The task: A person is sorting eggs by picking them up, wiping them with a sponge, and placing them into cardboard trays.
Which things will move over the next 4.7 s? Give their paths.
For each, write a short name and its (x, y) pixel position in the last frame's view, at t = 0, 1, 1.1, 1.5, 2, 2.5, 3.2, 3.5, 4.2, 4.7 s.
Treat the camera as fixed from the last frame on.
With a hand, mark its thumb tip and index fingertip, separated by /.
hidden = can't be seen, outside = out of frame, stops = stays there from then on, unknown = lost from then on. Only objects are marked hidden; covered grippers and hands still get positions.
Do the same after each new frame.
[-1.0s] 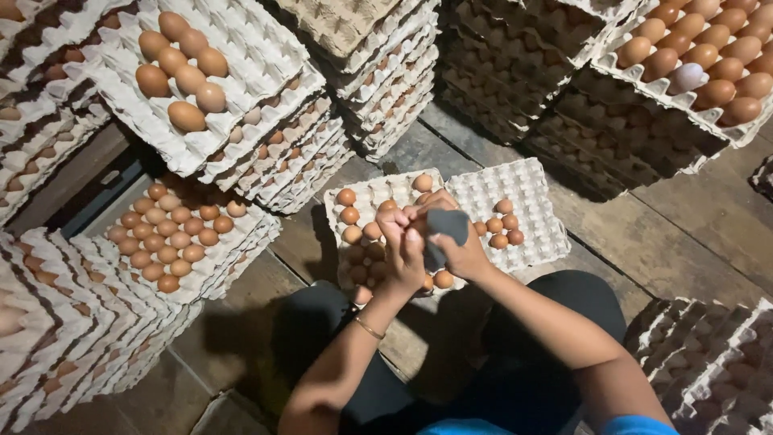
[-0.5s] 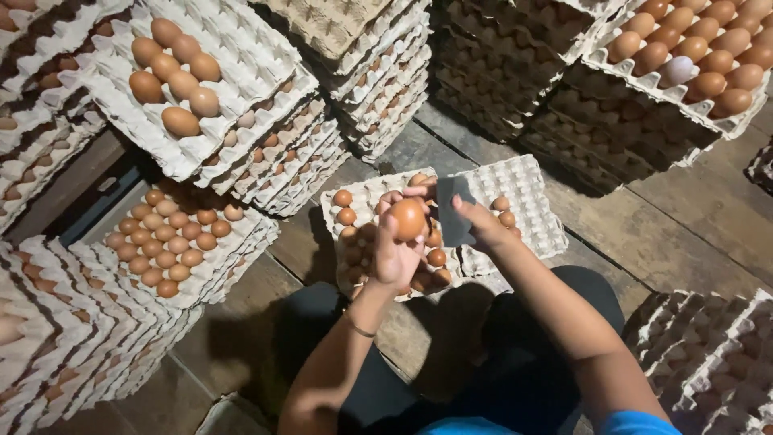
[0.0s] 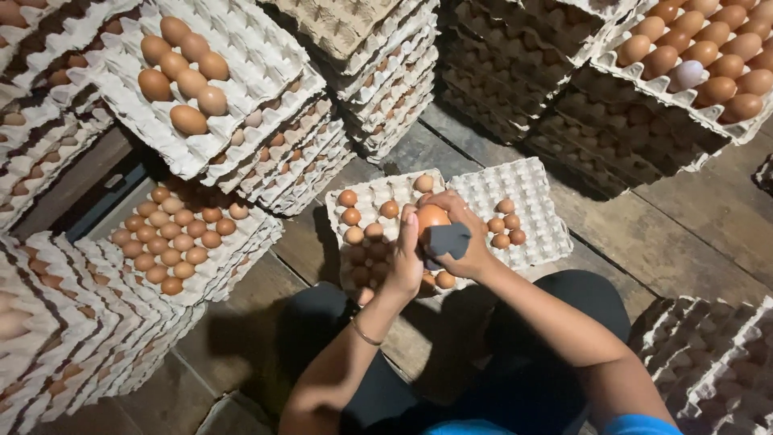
brown egg: (431, 221) (428, 217) (431, 218) (440, 231) (436, 211) (452, 217) (448, 209) (446, 205) (437, 201) (438, 210)
dark grey sponge: (448, 240) (457, 210) (460, 202) (472, 209) (507, 172) (471, 194) (460, 210) (477, 192) (440, 219) (450, 218)
left hand: (407, 204)/(431, 205) (442, 213)/(440, 208) (449, 216)/(442, 199) (458, 244)/(447, 221) (447, 233)/(428, 191) (461, 240)/(451, 210) (419, 224)/(438, 195) (443, 223)/(442, 192) (434, 216)/(421, 189) (423, 221)/(424, 221)
right hand: (418, 245)/(423, 202) (434, 180)/(428, 185) (444, 182)/(438, 188) (449, 189)/(451, 198) (522, 141)/(463, 141) (462, 170)/(448, 194) (443, 202)/(443, 200) (456, 171)/(461, 165) (421, 228)/(426, 195) (432, 215)/(433, 201)

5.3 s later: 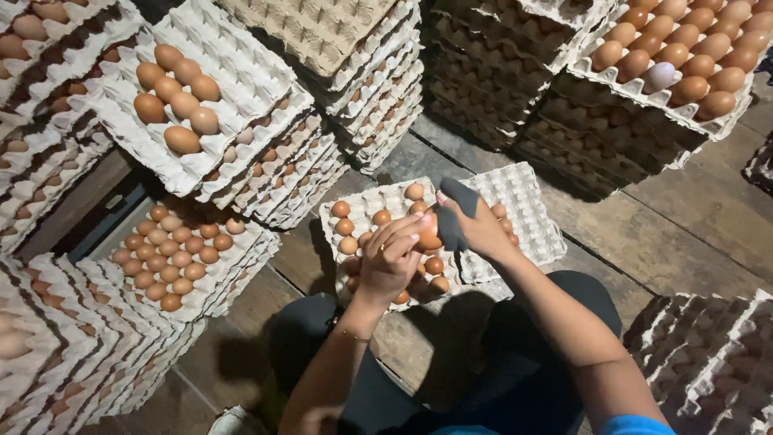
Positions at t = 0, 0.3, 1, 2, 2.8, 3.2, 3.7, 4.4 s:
brown egg: (428, 231) (425, 229) (421, 226) (429, 228) (412, 218) (391, 207) (448, 215) hidden
dark grey sponge: (455, 211) (442, 228) (451, 212) (455, 212) (438, 226) (451, 198) (479, 214) (499, 210)
left hand: (426, 231)/(418, 238) (405, 230)/(417, 229) (417, 229)/(416, 221) (444, 249)/(424, 211) (419, 235)/(407, 218) (382, 199)/(383, 191) (452, 217)/(425, 199) (392, 196)/(380, 190)
right hand: (437, 196)/(433, 190) (424, 229)/(423, 221) (438, 195)/(439, 184) (438, 189)/(439, 199) (415, 205)/(418, 206) (444, 205)/(435, 169) (456, 223)/(449, 199) (490, 215)/(496, 209)

